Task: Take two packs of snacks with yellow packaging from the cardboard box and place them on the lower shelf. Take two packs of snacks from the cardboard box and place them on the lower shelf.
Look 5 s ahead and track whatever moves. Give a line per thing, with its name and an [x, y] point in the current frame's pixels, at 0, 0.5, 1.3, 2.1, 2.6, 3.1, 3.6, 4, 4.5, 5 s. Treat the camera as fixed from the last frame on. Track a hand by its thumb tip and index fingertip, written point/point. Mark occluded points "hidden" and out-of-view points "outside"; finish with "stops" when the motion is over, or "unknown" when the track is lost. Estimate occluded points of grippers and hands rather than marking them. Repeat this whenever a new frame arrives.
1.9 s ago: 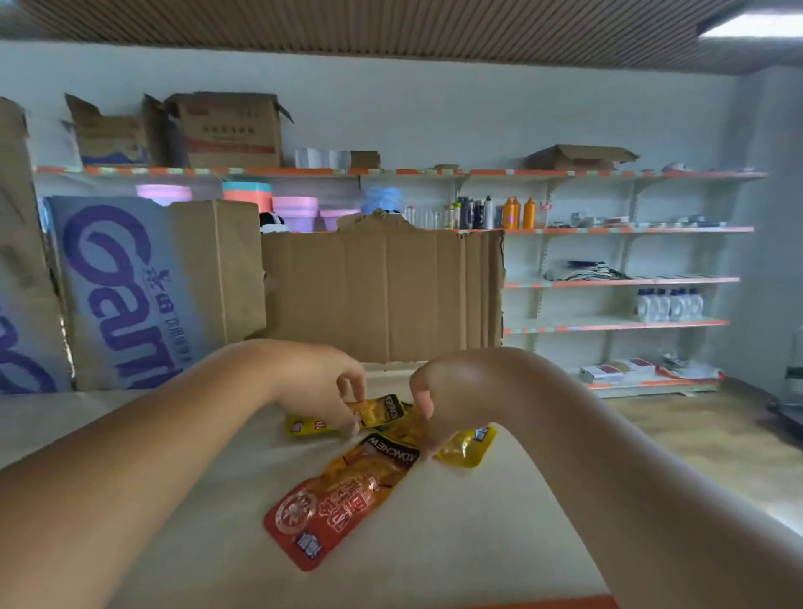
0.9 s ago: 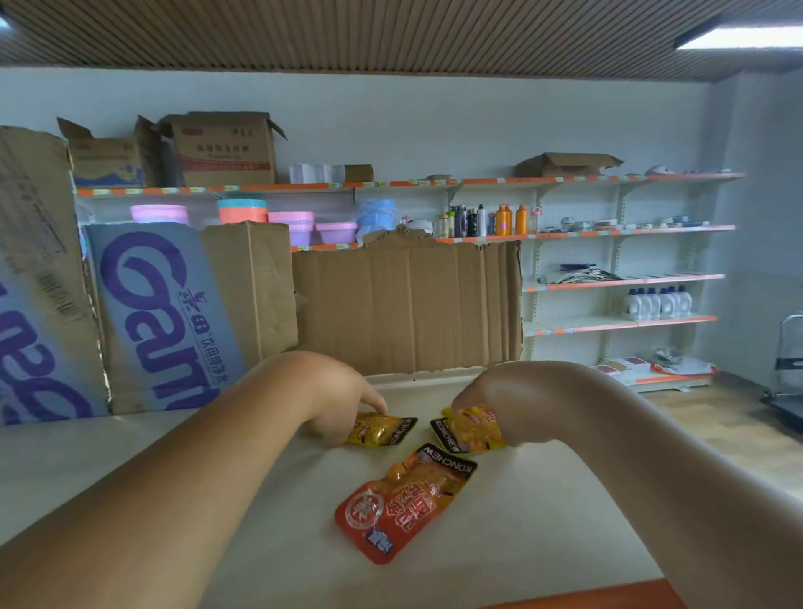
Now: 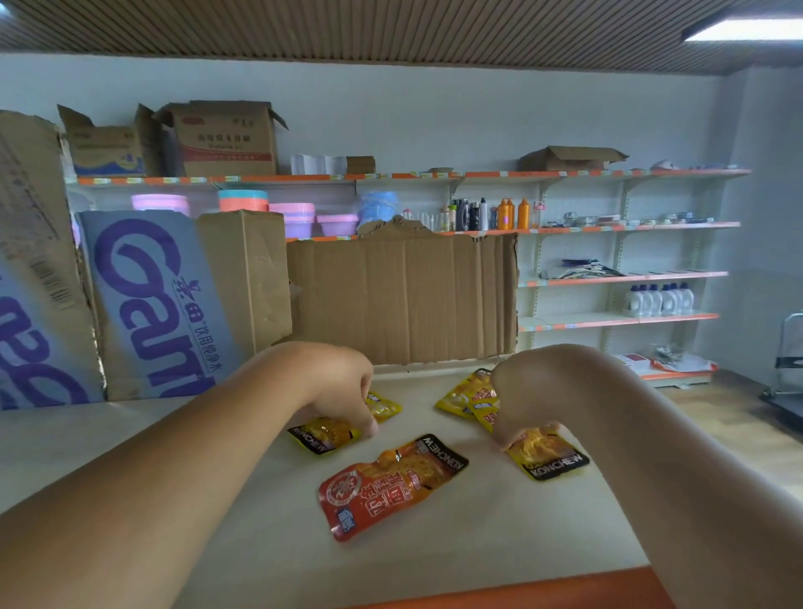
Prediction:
yellow snack pack: [344, 422] [383, 311] hidden hidden outside outside outside outside outside outside
yellow snack pack: [527, 439] [514, 297] hidden hidden outside outside outside outside outside outside
left hand: [377, 434]/[358, 406] [375, 346]/[359, 303] unknown
right hand: [492, 445]/[521, 424] [491, 331]/[493, 311] outside unknown

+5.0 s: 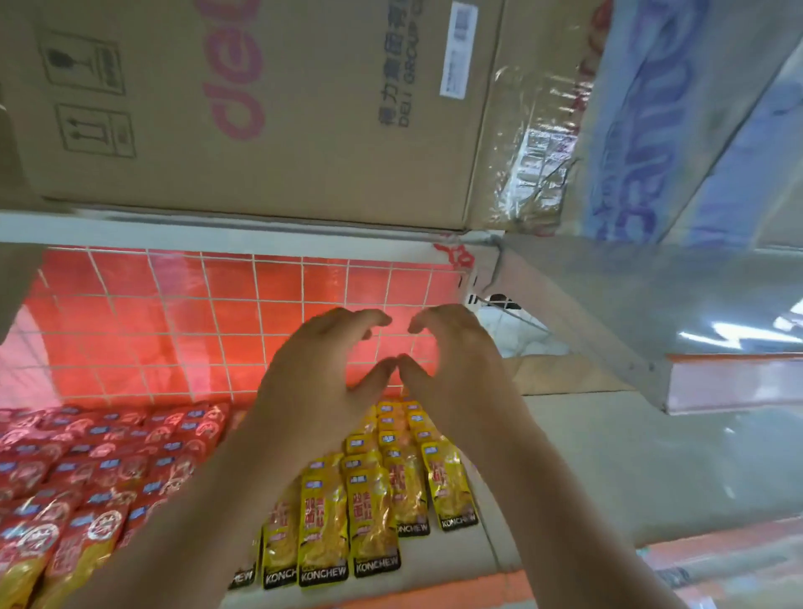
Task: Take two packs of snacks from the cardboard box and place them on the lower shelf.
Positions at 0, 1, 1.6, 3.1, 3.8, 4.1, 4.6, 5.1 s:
left hand: [391, 365]/[389, 321] outside outside outside outside outside outside outside
right hand: [402, 361]/[407, 329] outside outside outside outside outside outside outside

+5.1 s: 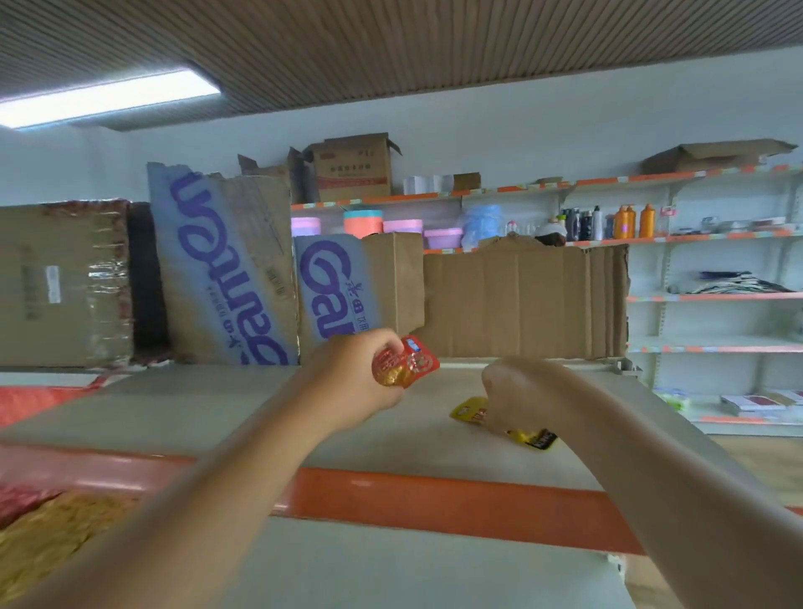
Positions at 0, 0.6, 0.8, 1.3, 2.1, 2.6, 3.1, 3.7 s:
yellow snack pack: [502, 422] [22, 364] outside outside outside outside outside [23, 601]
red snack pack: [399, 365] outside outside outside outside outside outside outside
left hand: [406, 396]/[402, 353] outside outside outside outside outside outside outside
right hand: [494, 421]/[502, 412] [10, 395]/[33, 365] outside outside outside outside outside [13, 606]/[29, 597]

